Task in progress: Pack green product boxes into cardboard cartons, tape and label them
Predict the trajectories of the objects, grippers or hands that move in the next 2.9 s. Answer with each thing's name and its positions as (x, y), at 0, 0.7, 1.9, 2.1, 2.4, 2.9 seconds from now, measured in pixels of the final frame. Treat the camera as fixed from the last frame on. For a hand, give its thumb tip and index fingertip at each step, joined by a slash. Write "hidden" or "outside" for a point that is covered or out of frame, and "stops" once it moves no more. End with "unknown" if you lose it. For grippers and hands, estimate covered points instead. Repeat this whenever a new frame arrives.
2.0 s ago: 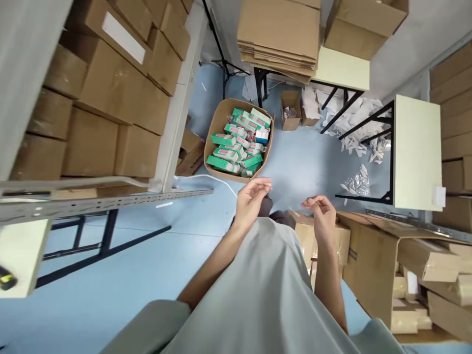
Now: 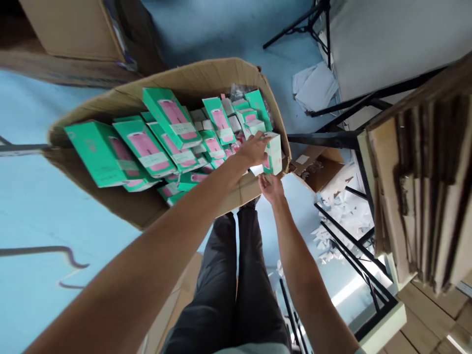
green product box with pink picture: (272, 153) (356, 333) outside outside outside outside
left hand: (265, 157)/(270, 140) outside outside outside outside outside
right hand: (269, 175)/(268, 174) outside/(340, 338) outside outside outside outside

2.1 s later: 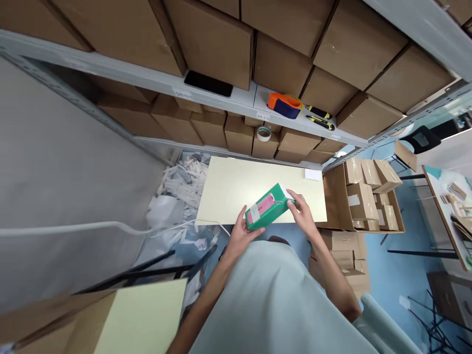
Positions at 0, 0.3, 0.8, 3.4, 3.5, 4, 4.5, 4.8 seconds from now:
green product box with pink picture: (268, 206) (271, 194) (286, 180) hidden (225, 172) (239, 185) (266, 185) (276, 185)
left hand: (263, 226)/(248, 206) (266, 212)/(262, 202) (281, 197)/(276, 199) unknown
right hand: (287, 201)/(284, 190) (282, 181)/(281, 176) (292, 165)/(289, 163) (261, 211)/(268, 205) (259, 202)/(268, 194) (260, 165)/(259, 163) (288, 161)/(284, 164) (300, 156)/(293, 162)

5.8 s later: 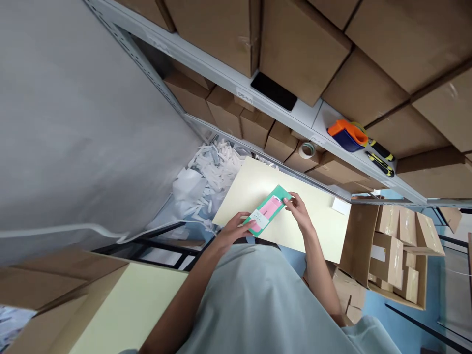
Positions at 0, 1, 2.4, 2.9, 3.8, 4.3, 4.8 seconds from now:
green product box with pink picture: (268, 209) (253, 180) stops
left hand: (255, 221)/(252, 218) (238, 203)/(236, 201) outside outside unknown
right hand: (284, 198)/(285, 195) (259, 178)/(269, 172) outside outside unknown

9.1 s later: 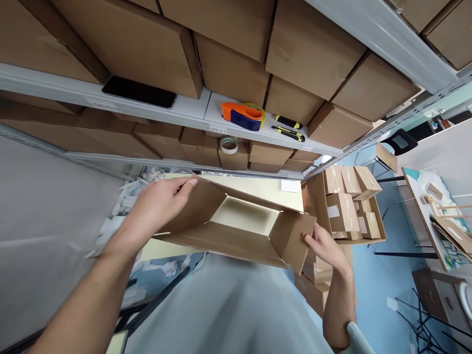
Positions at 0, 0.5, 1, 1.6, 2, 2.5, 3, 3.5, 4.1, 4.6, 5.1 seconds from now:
long brown cardboard carton: (240, 223) (243, 213) (248, 213) (246, 216) (246, 212) (252, 211) (250, 212) (251, 211) (251, 206) (252, 209) (250, 205)
left hand: (193, 182)/(195, 183) (203, 185)/(206, 191) (218, 191)/(210, 187) (197, 206)/(189, 210) (201, 205)/(190, 211) (223, 229)/(208, 194) (222, 230)/(220, 202) (217, 234)/(206, 205) (210, 202)/(198, 181) (213, 203)/(213, 203) (217, 202)/(210, 185)
right hand: (305, 231)/(308, 236) (305, 203)/(306, 204) (308, 204)/(306, 207) (301, 210)/(300, 210) (298, 204)/(298, 194) (289, 203)/(297, 187) (288, 213)/(291, 198) (282, 240)/(281, 215) (273, 214)/(303, 187) (276, 217)/(297, 195) (294, 199)/(296, 189)

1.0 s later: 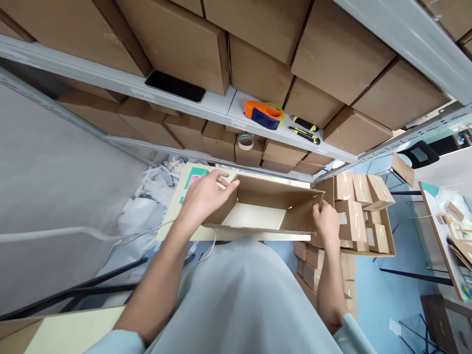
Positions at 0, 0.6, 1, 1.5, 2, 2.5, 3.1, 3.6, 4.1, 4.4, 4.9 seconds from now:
left hand: (235, 183)/(227, 179) (215, 194)/(207, 197) (220, 193)/(209, 198) (236, 219)/(225, 185) (236, 220)/(236, 194) (229, 223)/(221, 195) (226, 192)/(217, 172) (229, 193)/(228, 194) (232, 193)/(227, 177) (234, 194)/(226, 176) (236, 193)/(226, 175)
right hand: (318, 206)/(316, 209) (310, 212)/(309, 211) (308, 204)/(309, 195) (299, 203)/(309, 188) (298, 212)/(301, 198) (289, 238)/(290, 213) (283, 212)/(315, 189) (285, 215)/(307, 196) (304, 199)/(307, 191) (301, 202)/(307, 196) (302, 205)/(304, 202)

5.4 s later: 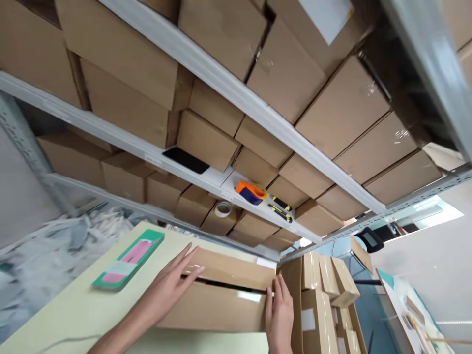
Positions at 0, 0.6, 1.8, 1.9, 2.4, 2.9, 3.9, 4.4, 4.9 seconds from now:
long brown cardboard carton: (218, 292) (175, 298) stops
orange and blue tape dispenser: (251, 192) (246, 194) (254, 270) (252, 280) (183, 334) (162, 353) outside outside outside
left hand: (199, 266)/(200, 246) (238, 228)/(245, 217) (216, 302)/(213, 302) (207, 315)/(204, 319) outside outside outside outside outside
right hand: (271, 291)/(273, 277) (248, 206)/(252, 192) (231, 298)/(237, 285) (221, 317)/(229, 301) outside outside outside outside outside

